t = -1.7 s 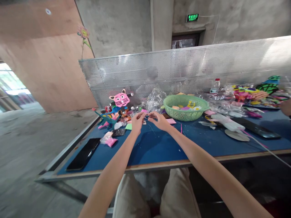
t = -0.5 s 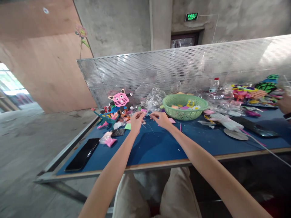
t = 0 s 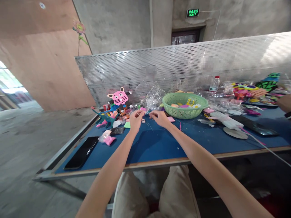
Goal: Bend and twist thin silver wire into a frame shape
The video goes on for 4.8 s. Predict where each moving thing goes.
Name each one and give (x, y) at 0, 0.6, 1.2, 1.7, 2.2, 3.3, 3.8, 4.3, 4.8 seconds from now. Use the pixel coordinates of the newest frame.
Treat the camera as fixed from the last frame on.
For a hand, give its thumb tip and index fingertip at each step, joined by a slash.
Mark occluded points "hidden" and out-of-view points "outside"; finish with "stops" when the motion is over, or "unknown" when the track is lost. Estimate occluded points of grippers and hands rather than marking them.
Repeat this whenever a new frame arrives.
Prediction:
right hand: (151, 115)/(148, 115) (152, 115)/(149, 115) (152, 116)/(149, 116) (151, 117)/(150, 118) (150, 115)/(148, 116) (154, 112)/(153, 111) (153, 111)/(153, 110) (151, 114)/(150, 108) (149, 118)/(148, 119)

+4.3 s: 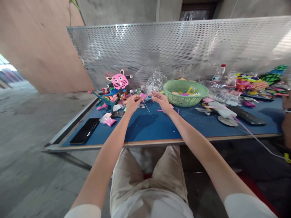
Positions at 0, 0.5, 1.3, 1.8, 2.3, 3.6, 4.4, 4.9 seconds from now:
left hand: (143, 98)/(142, 99) (144, 98)/(144, 98) (144, 99)/(144, 98) (145, 99)/(144, 98) (144, 98)/(143, 97) (148, 104)/(146, 103) stops
right hand: (152, 98)/(150, 92) (149, 103)/(147, 104) (150, 105)/(147, 106) (149, 105)/(147, 108) (147, 106)/(145, 107) (147, 107)/(148, 103) (147, 105)/(150, 104) (147, 103)/(151, 103)

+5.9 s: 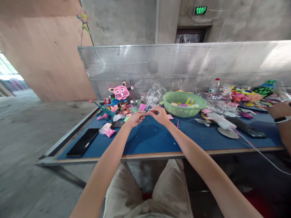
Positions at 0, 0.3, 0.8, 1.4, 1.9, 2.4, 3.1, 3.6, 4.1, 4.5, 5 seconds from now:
thin silver wire frame: (147, 115) (146, 115) (146, 114) (146, 114) (145, 114) (146, 114) (150, 121) (151, 125) (151, 119) (150, 116) (149, 114)
left hand: (148, 115)/(147, 113) (148, 114)/(146, 113) (148, 111)/(145, 110) (148, 111)/(145, 111) (147, 109)/(145, 110) (147, 111)/(145, 110) (149, 128)/(148, 125) (150, 129)/(147, 125) (152, 123)/(150, 121) (151, 120)/(149, 118) (150, 117)/(148, 115)
right hand: (148, 112)/(148, 113) (146, 116)/(146, 116) (145, 117)/(147, 116) (146, 115)/(148, 116) (147, 115)/(147, 115) (147, 112)/(145, 112) (147, 116)/(144, 115) (144, 125)/(141, 125) (147, 117)/(146, 117) (149, 112)/(149, 113) (150, 109)/(151, 111)

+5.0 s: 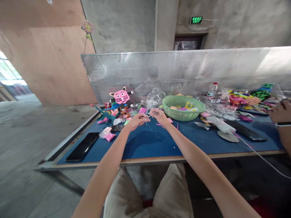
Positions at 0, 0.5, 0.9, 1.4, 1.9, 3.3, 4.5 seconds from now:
left hand: (149, 121)/(147, 119) (147, 119)/(146, 118) (147, 121)/(146, 119) (147, 121)/(146, 119) (148, 119)/(146, 117) (147, 114)/(147, 114) (146, 113)/(146, 113)
right hand: (150, 113)/(151, 115) (150, 114)/(149, 115) (150, 121)/(145, 111) (147, 121)/(144, 116) (147, 119)/(145, 115) (147, 116)/(146, 115) (147, 115)/(146, 115)

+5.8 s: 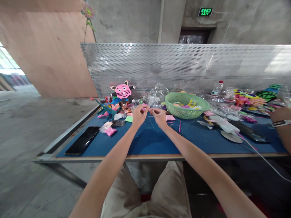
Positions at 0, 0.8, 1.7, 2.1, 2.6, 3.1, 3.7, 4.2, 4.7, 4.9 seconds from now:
right hand: (149, 109)/(148, 110) (150, 109)/(147, 109) (152, 110)/(150, 111) (151, 111)/(152, 112) (150, 112)/(151, 113) (150, 113)/(151, 115) stops

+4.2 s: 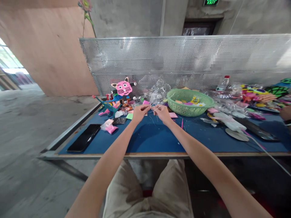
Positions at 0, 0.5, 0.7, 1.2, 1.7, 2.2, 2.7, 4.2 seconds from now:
left hand: (151, 107)/(151, 107) (150, 107)/(152, 106) (148, 109)/(150, 109) (150, 108)/(152, 106) (149, 106)/(150, 105) (149, 107)/(150, 107) (147, 107)/(148, 107) (145, 108)/(146, 109)
right hand: (152, 107)/(154, 111) (153, 107)/(154, 111) (153, 108)/(154, 112) (151, 107)/(151, 111) (151, 104)/(151, 108) (149, 107)/(150, 112) (147, 112)/(148, 116) (170, 98)/(167, 98)

